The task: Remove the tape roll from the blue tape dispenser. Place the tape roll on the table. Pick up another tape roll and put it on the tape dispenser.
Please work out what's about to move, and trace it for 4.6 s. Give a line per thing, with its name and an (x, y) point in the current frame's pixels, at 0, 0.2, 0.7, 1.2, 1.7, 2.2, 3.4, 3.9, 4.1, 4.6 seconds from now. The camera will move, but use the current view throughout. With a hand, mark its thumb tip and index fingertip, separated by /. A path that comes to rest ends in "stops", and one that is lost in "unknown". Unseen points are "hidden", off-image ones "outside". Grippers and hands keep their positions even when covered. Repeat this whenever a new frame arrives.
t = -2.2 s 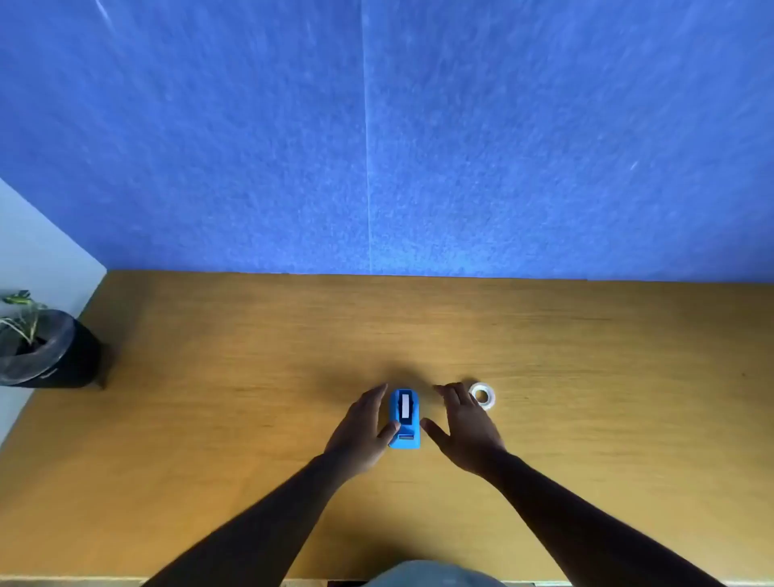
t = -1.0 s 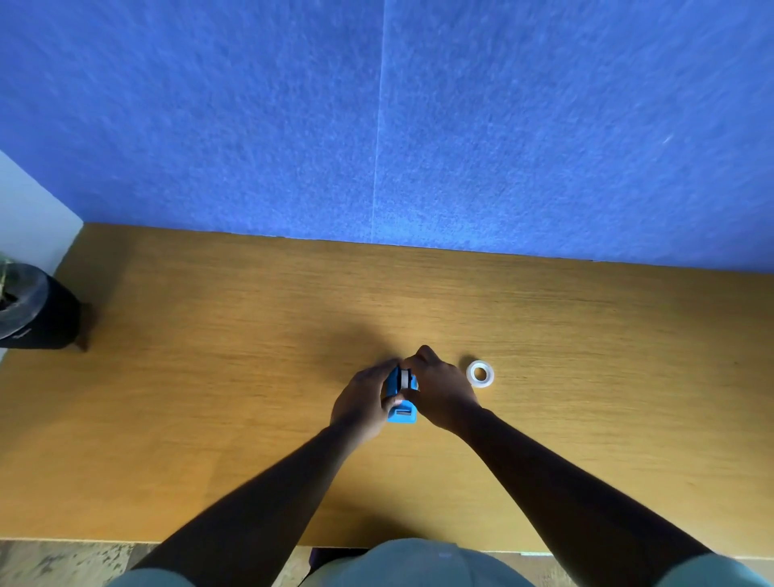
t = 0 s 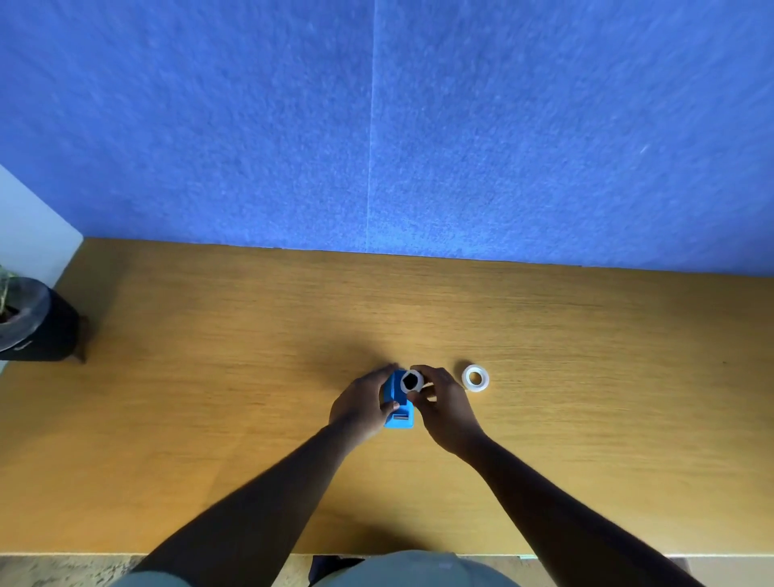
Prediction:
thin clear tape roll: (411, 381) (421, 388) (424, 390) (428, 397) (437, 406) (462, 427) (471, 426) stops
thicker white tape roll: (475, 378) (475, 378) (475, 378) (475, 378) (475, 378) (475, 378) (475, 378) (472, 376) (470, 380) (461, 370)
black tape spool hub: (411, 381) (419, 389) (424, 391) (428, 396) (439, 407) (480, 417) (457, 400) (439, 387) (434, 386) (431, 381)
left hand: (396, 402)/(395, 359) (388, 391)/(389, 350) (421, 395)/(412, 383) (417, 394)/(422, 393) (428, 401)/(433, 403) (455, 416)/(452, 411) (459, 411)/(464, 398) (441, 395)/(441, 383) (438, 394)/(438, 381) (436, 389)/(431, 378)
right hand: (411, 392)/(412, 370) (416, 405)/(417, 377) (427, 393)/(422, 383) (433, 399)/(430, 390) (455, 398)/(438, 396) (482, 416)/(485, 407) (476, 399)/(478, 395) (485, 393)/(465, 354) (490, 397)/(462, 363) (455, 378)/(467, 359)

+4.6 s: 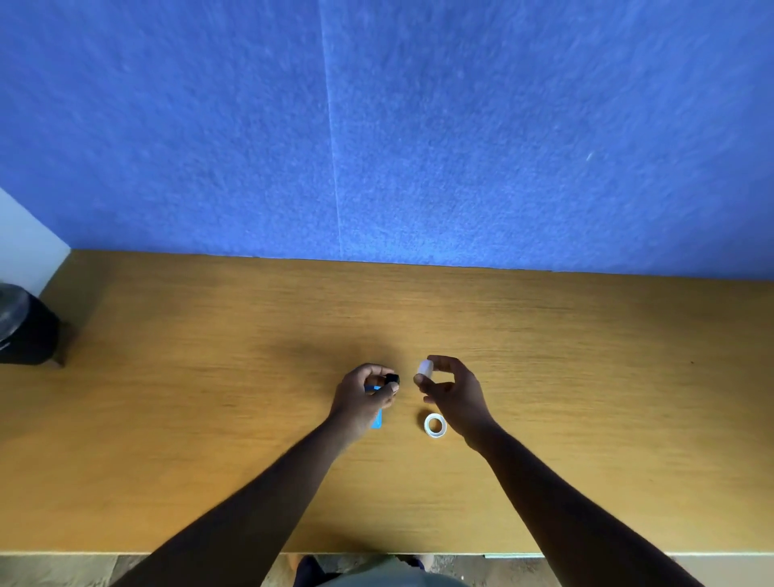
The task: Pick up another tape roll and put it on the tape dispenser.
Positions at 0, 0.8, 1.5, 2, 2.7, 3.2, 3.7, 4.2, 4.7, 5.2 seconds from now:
thicker white tape roll: (424, 369) (403, 370) (404, 372) (405, 368) (401, 364) stops
black tape spool hub: (392, 379) (392, 369) (393, 371) (389, 368) (392, 362) (391, 365) (396, 371) stops
left hand: (396, 386)/(392, 377) (395, 379)/(393, 364) (391, 382)/(390, 364) (392, 380)/(391, 358) (390, 372)/(389, 353) (392, 376)/(391, 357) (391, 378)/(391, 364) (390, 379)/(393, 362) (415, 376)/(404, 361) (407, 373)/(403, 363)
right hand: (415, 376)/(429, 358) (398, 388)/(407, 351) (397, 393)/(407, 354) (398, 391)/(407, 352) (397, 383)/(403, 343) (395, 388)/(400, 347) (395, 393)/(398, 351) (394, 394)/(399, 353) (392, 385)/(407, 352) (391, 388)/(406, 355)

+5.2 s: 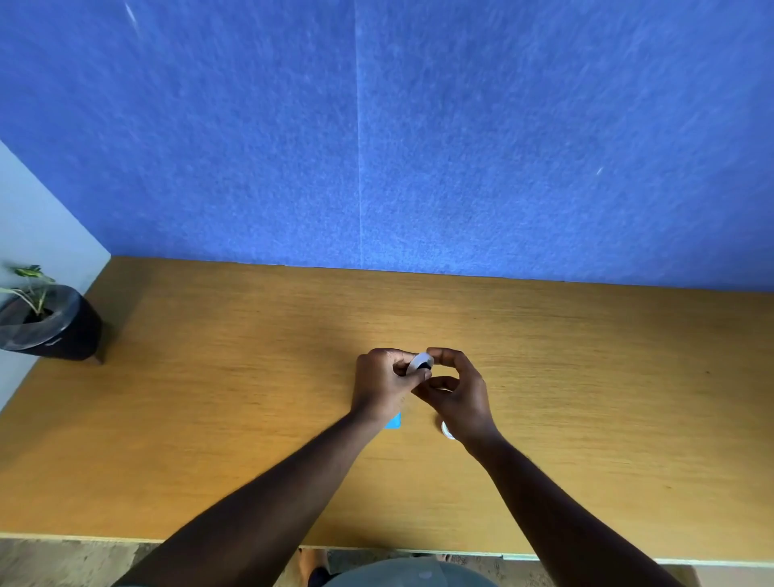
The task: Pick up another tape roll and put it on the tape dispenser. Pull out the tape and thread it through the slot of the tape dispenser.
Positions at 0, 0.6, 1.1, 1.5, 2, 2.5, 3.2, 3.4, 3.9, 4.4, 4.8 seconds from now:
thicker white tape roll: (420, 364) (410, 363) (408, 359) (405, 363) (399, 374) (399, 380) (389, 385) stops
black tape spool hub: (423, 367) (408, 366) (411, 359) (400, 364) (395, 374) (396, 380) (385, 385) stops
left hand: (429, 371)/(426, 361) (410, 371)/(404, 340) (413, 371)/(403, 342) (412, 379)/(400, 348) (408, 389)/(395, 360) (393, 422)/(379, 362) (384, 426)/(379, 371) (384, 425)/(379, 370) (385, 426)/(379, 370) (382, 404)/(383, 367) (387, 395)/(386, 368)
right hand: (413, 385)/(428, 354) (419, 376)/(422, 367) (408, 382)/(417, 372) (404, 390)/(412, 342) (399, 388)/(396, 355) (397, 398)/(394, 363) (389, 399)/(387, 367) (389, 399)/(386, 369) (389, 399)/(385, 370) (391, 400)/(388, 366) (404, 390)/(406, 381)

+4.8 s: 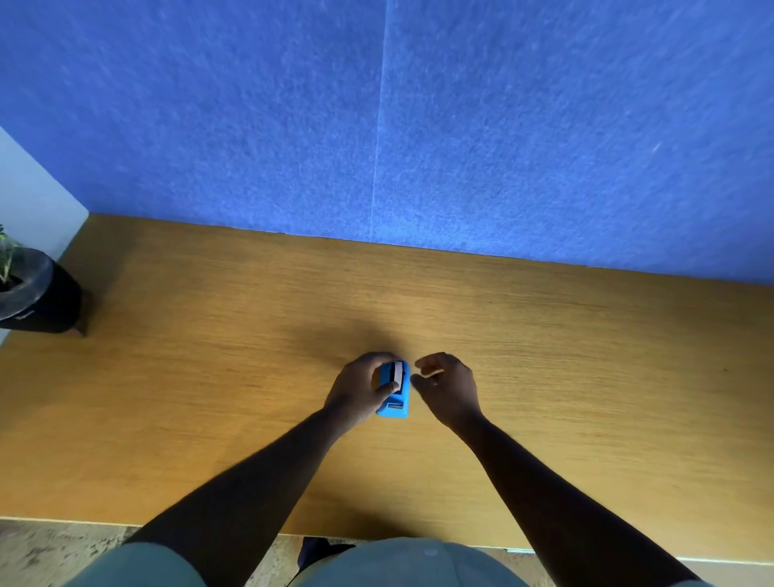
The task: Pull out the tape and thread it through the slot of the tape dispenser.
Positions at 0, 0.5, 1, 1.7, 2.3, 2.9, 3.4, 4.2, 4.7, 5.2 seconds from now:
left hand: (397, 385)/(397, 355) (399, 385)/(397, 356) (399, 386)/(399, 356) (401, 387)/(398, 359) (398, 390)/(399, 360) (395, 394)/(404, 356) (398, 410)/(395, 352) (388, 414)/(390, 351) stops
right hand: (415, 380)/(417, 370) (404, 366)/(397, 386) (394, 373)/(394, 378) (410, 370)/(401, 383) (399, 376)/(397, 378) (400, 379)/(397, 384) (399, 388)/(397, 393) (400, 407)/(394, 416) (402, 415)/(397, 427) (400, 415)/(395, 425)

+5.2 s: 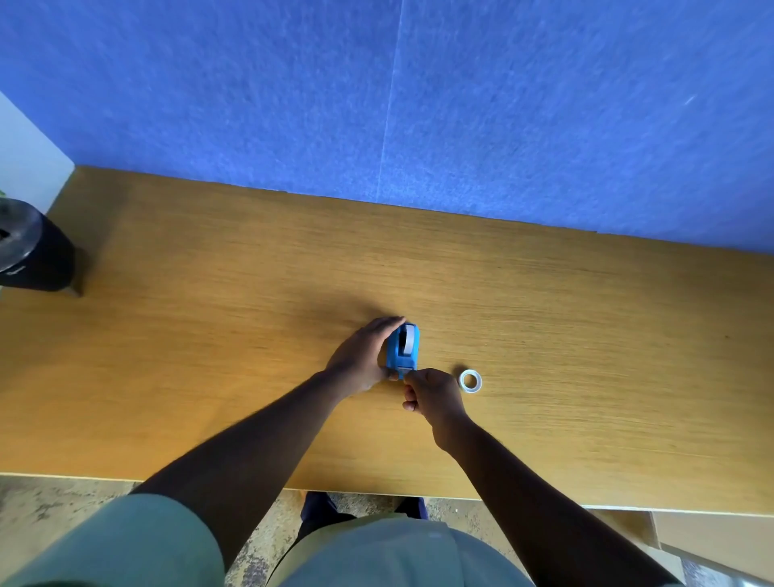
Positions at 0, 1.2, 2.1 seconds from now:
left hand: (395, 376)/(400, 314) (410, 364)/(400, 314) (409, 365)/(401, 316)
right hand: (409, 377)/(404, 387) (408, 376)/(404, 385) (427, 391)/(425, 400)

